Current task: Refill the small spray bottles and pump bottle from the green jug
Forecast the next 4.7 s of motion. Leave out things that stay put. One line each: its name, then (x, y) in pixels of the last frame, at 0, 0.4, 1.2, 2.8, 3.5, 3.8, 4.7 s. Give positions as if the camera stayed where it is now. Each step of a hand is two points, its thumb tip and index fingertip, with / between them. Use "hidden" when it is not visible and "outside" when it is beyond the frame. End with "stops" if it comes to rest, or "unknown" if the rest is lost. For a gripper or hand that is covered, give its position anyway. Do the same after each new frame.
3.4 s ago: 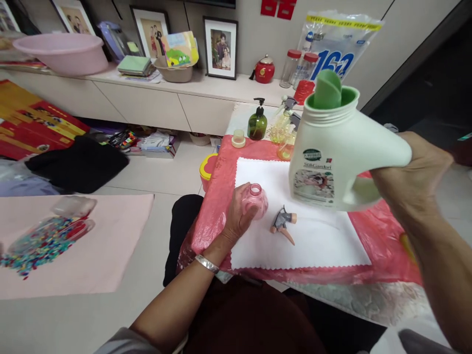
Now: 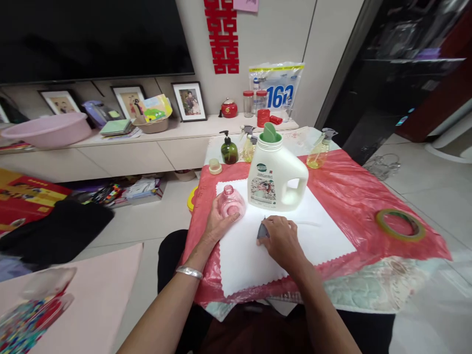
pink clear spray bottle: (231, 204) (233, 200) (243, 224) (242, 225) (238, 232) stops
grey and pink trigger spray head: (264, 231) (265, 231) (303, 197) (245, 203) (240, 206) (242, 206) (237, 207)
left hand: (240, 213)/(226, 194) (240, 208)/(228, 192) (252, 236)/(234, 209) (254, 238)/(233, 207) (243, 213)/(239, 205) (243, 213)/(240, 207) (235, 213)/(234, 208)
right hand: (264, 236)/(262, 228) (274, 241)/(265, 230) (305, 222)/(307, 194) (245, 221)/(244, 193) (242, 226)/(239, 195) (250, 209)/(240, 197) (242, 211)/(238, 205)

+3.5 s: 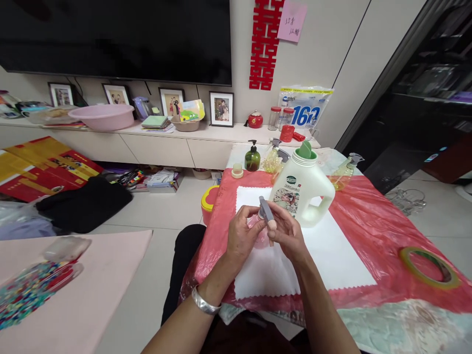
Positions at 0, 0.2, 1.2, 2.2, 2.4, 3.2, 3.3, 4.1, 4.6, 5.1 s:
left hand: (267, 219)/(263, 211) (267, 218)/(263, 212) (260, 217)/(257, 212) (257, 216)/(258, 216) (267, 222)/(258, 214) (260, 218)/(257, 216) (259, 217)/(258, 215) (265, 219)/(259, 213) (261, 219)/(258, 214) (266, 220)/(259, 214)
right hand: (269, 230)/(266, 201) (276, 216)/(265, 204) (266, 217)/(261, 210) (262, 222)/(264, 213) (262, 222)/(264, 214) (263, 223)/(263, 212) (262, 222)/(263, 212) (270, 219)/(260, 209) (262, 221)/(262, 213) (262, 222)/(260, 213)

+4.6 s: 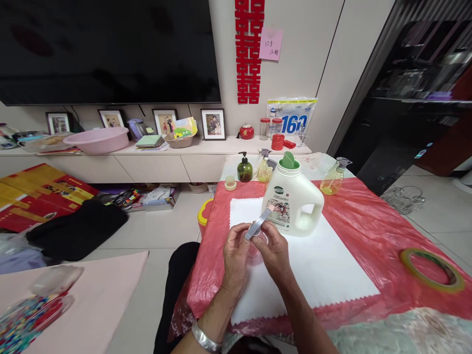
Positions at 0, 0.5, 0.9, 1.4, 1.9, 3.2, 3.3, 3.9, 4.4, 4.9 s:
left hand: (252, 233)/(249, 228) (257, 234)/(250, 228) (254, 231)/(251, 229) (251, 232)/(251, 228) (248, 230)/(248, 227) (259, 234)/(253, 228) (260, 234)/(255, 227) (254, 233)/(257, 221) (256, 232)/(255, 227) (252, 229)/(253, 227)
right hand: (253, 236)/(253, 227) (252, 236)/(251, 227) (256, 235)/(251, 235) (252, 238)/(254, 231) (252, 232)/(250, 237) (263, 234)/(254, 225) (263, 231)/(254, 226) (257, 234)/(254, 227) (256, 237)/(257, 229) (253, 235)/(256, 225)

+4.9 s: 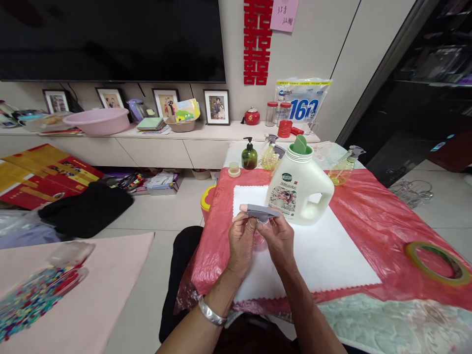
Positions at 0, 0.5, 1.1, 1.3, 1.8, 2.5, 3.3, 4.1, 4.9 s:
grey and pink trigger spray head: (260, 211) (261, 209) (262, 210) (264, 210) (264, 208) (266, 210) (267, 210) (267, 211) (279, 200)
left hand: (257, 216)/(258, 213) (260, 218)/(258, 215) (258, 220)/(259, 213) (263, 225)/(258, 215) (265, 219)/(258, 215) (261, 221)/(258, 213) (262, 221)/(256, 215) (258, 220)/(257, 217) (248, 231)/(252, 218)
right hand: (257, 222)/(260, 212) (265, 221)/(258, 211) (256, 225)/(262, 214) (256, 226)/(262, 214) (267, 219)/(256, 210) (259, 223)/(259, 215) (257, 223)/(258, 217) (259, 226)/(259, 217) (255, 237)/(267, 210)

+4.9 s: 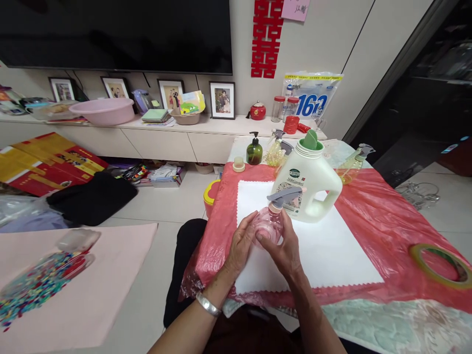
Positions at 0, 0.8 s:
pink clear spray bottle: (268, 227) (263, 238)
left hand: (253, 226)/(257, 213) (245, 229)/(265, 227)
right hand: (260, 232)/(272, 206) (267, 249)/(273, 209)

